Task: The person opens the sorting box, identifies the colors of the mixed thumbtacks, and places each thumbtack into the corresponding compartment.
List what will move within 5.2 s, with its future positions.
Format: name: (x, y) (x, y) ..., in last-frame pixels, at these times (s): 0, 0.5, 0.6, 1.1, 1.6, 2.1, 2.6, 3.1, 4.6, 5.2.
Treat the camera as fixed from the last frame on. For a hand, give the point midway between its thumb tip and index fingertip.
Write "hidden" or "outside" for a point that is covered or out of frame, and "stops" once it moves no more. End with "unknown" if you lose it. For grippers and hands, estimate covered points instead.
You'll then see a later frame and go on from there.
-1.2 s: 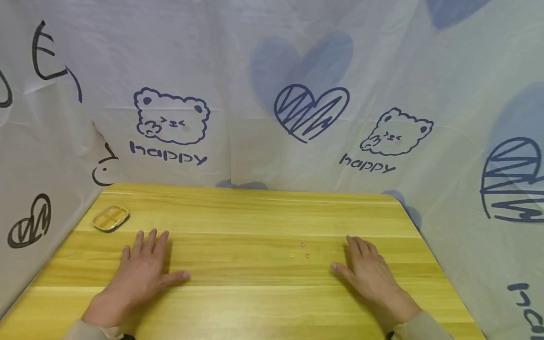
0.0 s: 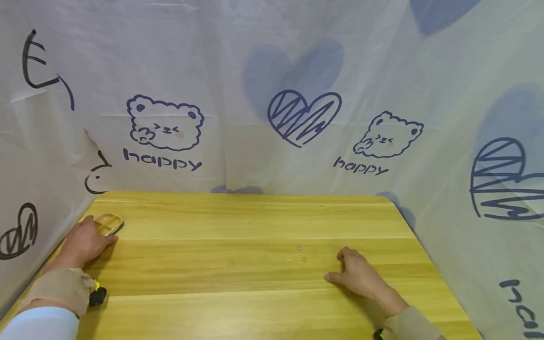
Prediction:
yellow sorting box with clear hinged lid: (108, 225) (123, 226) (132, 228) (175, 240) (216, 252) (246, 262) (253, 265) stops
left hand: (110, 224) (125, 227) (132, 228) (174, 237) (214, 249) (242, 256) (247, 260) stops
right hand: (327, 261) (327, 254) (326, 251) (307, 242) (279, 246) (257, 252) (253, 258) stops

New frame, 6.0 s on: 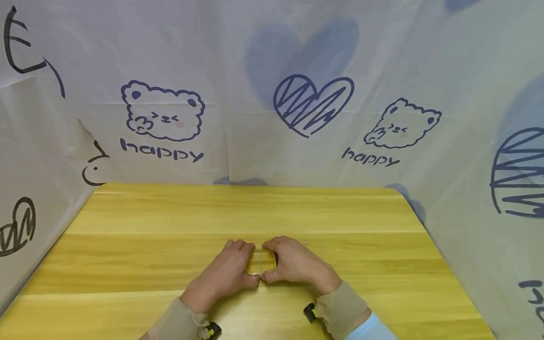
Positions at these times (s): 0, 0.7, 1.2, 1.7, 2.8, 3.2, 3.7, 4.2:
right hand: (260, 256) (261, 259) (259, 252) (265, 243) (309, 235) (293, 247) (293, 247) (303, 225)

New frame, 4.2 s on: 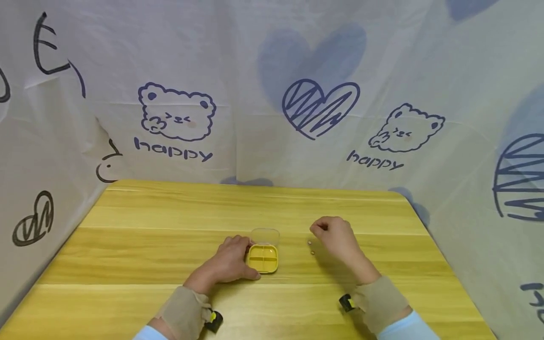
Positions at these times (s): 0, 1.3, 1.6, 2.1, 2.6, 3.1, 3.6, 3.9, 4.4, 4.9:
yellow thumbtack: hidden (312, 218) (310, 219) (312, 218) (313, 217) (312, 218) (304, 221) (286, 229) hidden hidden
right hand: (307, 225) (310, 217) (307, 218) (308, 218) (310, 217) (308, 218) (303, 219) (285, 227) (263, 239) (259, 246)

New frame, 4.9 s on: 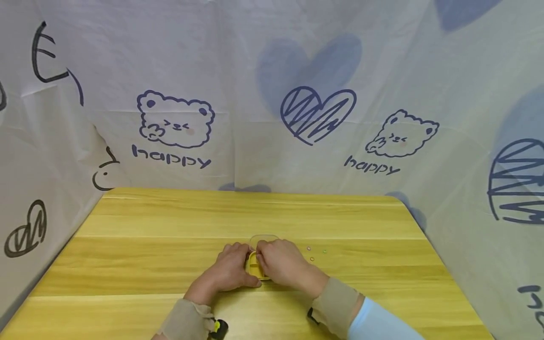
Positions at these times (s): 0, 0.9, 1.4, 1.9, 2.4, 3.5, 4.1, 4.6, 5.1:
red thumbtack: (312, 259) (312, 259) (312, 259) (312, 259) (312, 259) hidden hidden (305, 240) (296, 233)
right hand: (258, 252) (269, 248) (299, 244) (309, 247) (315, 248) (310, 250) (311, 252) (301, 236) (295, 231)

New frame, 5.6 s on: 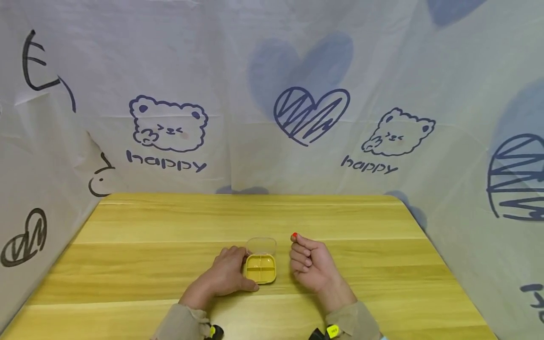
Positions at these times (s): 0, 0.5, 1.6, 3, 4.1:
red thumbtack: (295, 236) (294, 236) hidden (265, 266) (265, 266)
right hand: (294, 234) (293, 234) (269, 253) (310, 243) (306, 245)

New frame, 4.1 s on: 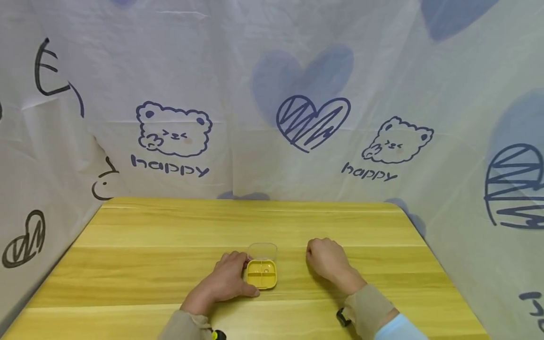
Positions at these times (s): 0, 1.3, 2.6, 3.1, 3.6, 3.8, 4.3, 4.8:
purple thumbtack: hidden (299, 235) (287, 244) (274, 261) (260, 277) (255, 283) stops
right hand: (306, 250) (298, 233) (285, 242) (260, 268) (257, 269) (267, 260) (320, 242) (322, 251)

